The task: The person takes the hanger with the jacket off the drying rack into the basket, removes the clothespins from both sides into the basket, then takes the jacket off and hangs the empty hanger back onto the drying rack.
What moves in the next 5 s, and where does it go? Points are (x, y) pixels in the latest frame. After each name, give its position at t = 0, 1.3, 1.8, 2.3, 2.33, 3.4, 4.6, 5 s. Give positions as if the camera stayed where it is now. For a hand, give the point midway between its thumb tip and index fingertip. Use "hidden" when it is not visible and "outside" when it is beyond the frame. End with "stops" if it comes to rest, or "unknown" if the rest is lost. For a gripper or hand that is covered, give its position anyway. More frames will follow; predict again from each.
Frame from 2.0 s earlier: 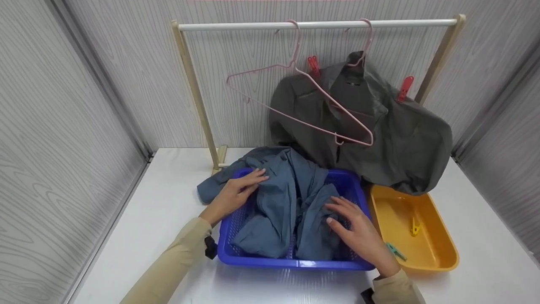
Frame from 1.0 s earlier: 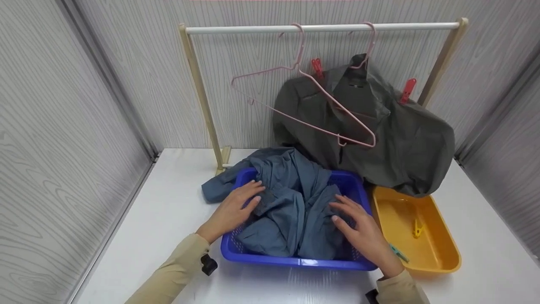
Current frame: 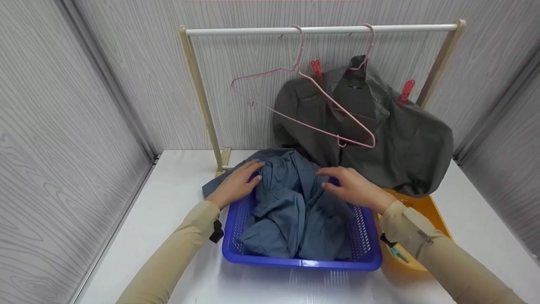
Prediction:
blue jacket: (289, 203) (287, 204) (287, 204) (287, 203) (288, 202) (291, 204) (305, 207) (305, 207)
right hand: (316, 175) (295, 162) (300, 161) (304, 163) (305, 163) (324, 185) (334, 246) (331, 246)

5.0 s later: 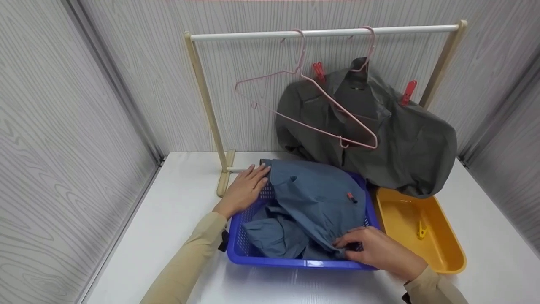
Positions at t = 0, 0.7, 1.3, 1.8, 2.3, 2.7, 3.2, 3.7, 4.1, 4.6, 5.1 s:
left hand: (265, 170) (265, 169) (271, 173) (273, 164) (270, 170) (269, 170) (270, 167) (272, 170) (273, 186) (281, 218) (287, 224)
right hand: (335, 247) (311, 230) (319, 241) (317, 239) (325, 224) (335, 226) (334, 222) (334, 215) (334, 214) unknown

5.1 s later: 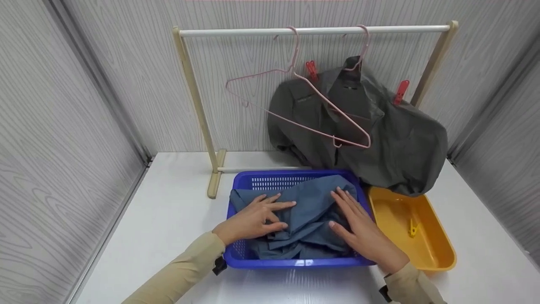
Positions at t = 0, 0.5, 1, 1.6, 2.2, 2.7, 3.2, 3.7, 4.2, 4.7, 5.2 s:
blue jacket: (300, 216) (297, 215) (297, 223) (297, 224) (297, 225) (295, 227) stops
left hand: (280, 225) (290, 220) unknown

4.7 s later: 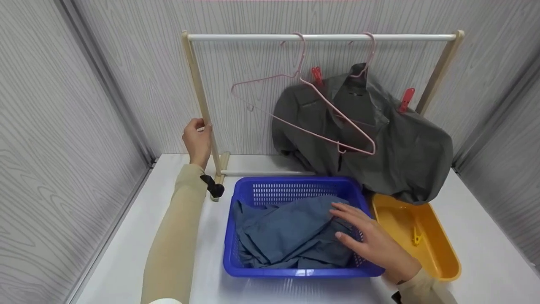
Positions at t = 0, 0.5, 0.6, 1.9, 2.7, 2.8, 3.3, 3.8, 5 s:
pink wire hanger: (302, 110) (302, 110) (302, 110) (305, 108) (311, 132) (311, 140) (318, 169) (318, 173) (321, 160)
right hand: (330, 217) (362, 144) (360, 139) (362, 123) (390, 140) (392, 147) (396, 177) (397, 182) (396, 177)

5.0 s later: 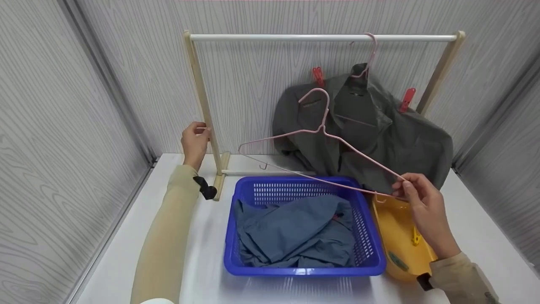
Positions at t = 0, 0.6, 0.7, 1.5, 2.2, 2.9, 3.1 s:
pink wire hanger: (322, 160) (316, 120) (316, 111) (298, 110) stops
right hand: (396, 177) (386, 139) (385, 129) (359, 123) (410, 111) (420, 119) (425, 122)

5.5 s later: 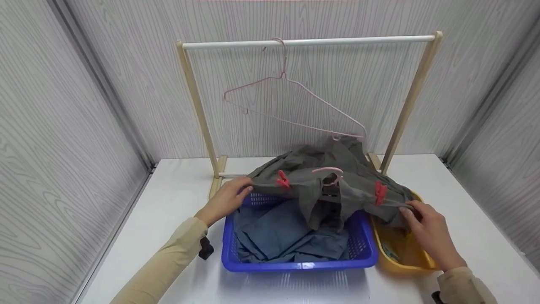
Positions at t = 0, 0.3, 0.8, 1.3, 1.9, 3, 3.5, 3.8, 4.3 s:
dark grey jacket: (331, 183) (323, 181) (307, 181) (307, 188) stops
pink wire hanger: (336, 181) (324, 163) (299, 159) (298, 161) (301, 165) stops
red clothespin: (381, 193) (371, 180) (347, 175) (348, 177) (347, 183) (351, 185) (357, 182) (378, 181) (422, 204)
red clothespin: (283, 179) (273, 170) (252, 168) (253, 178) stops
left hand: (250, 185) (243, 180) (221, 180) (221, 193) (235, 189) stops
right hand: (397, 204) (393, 193) (371, 187) (376, 188) (371, 190) (346, 177) (355, 170) (377, 169) (413, 198)

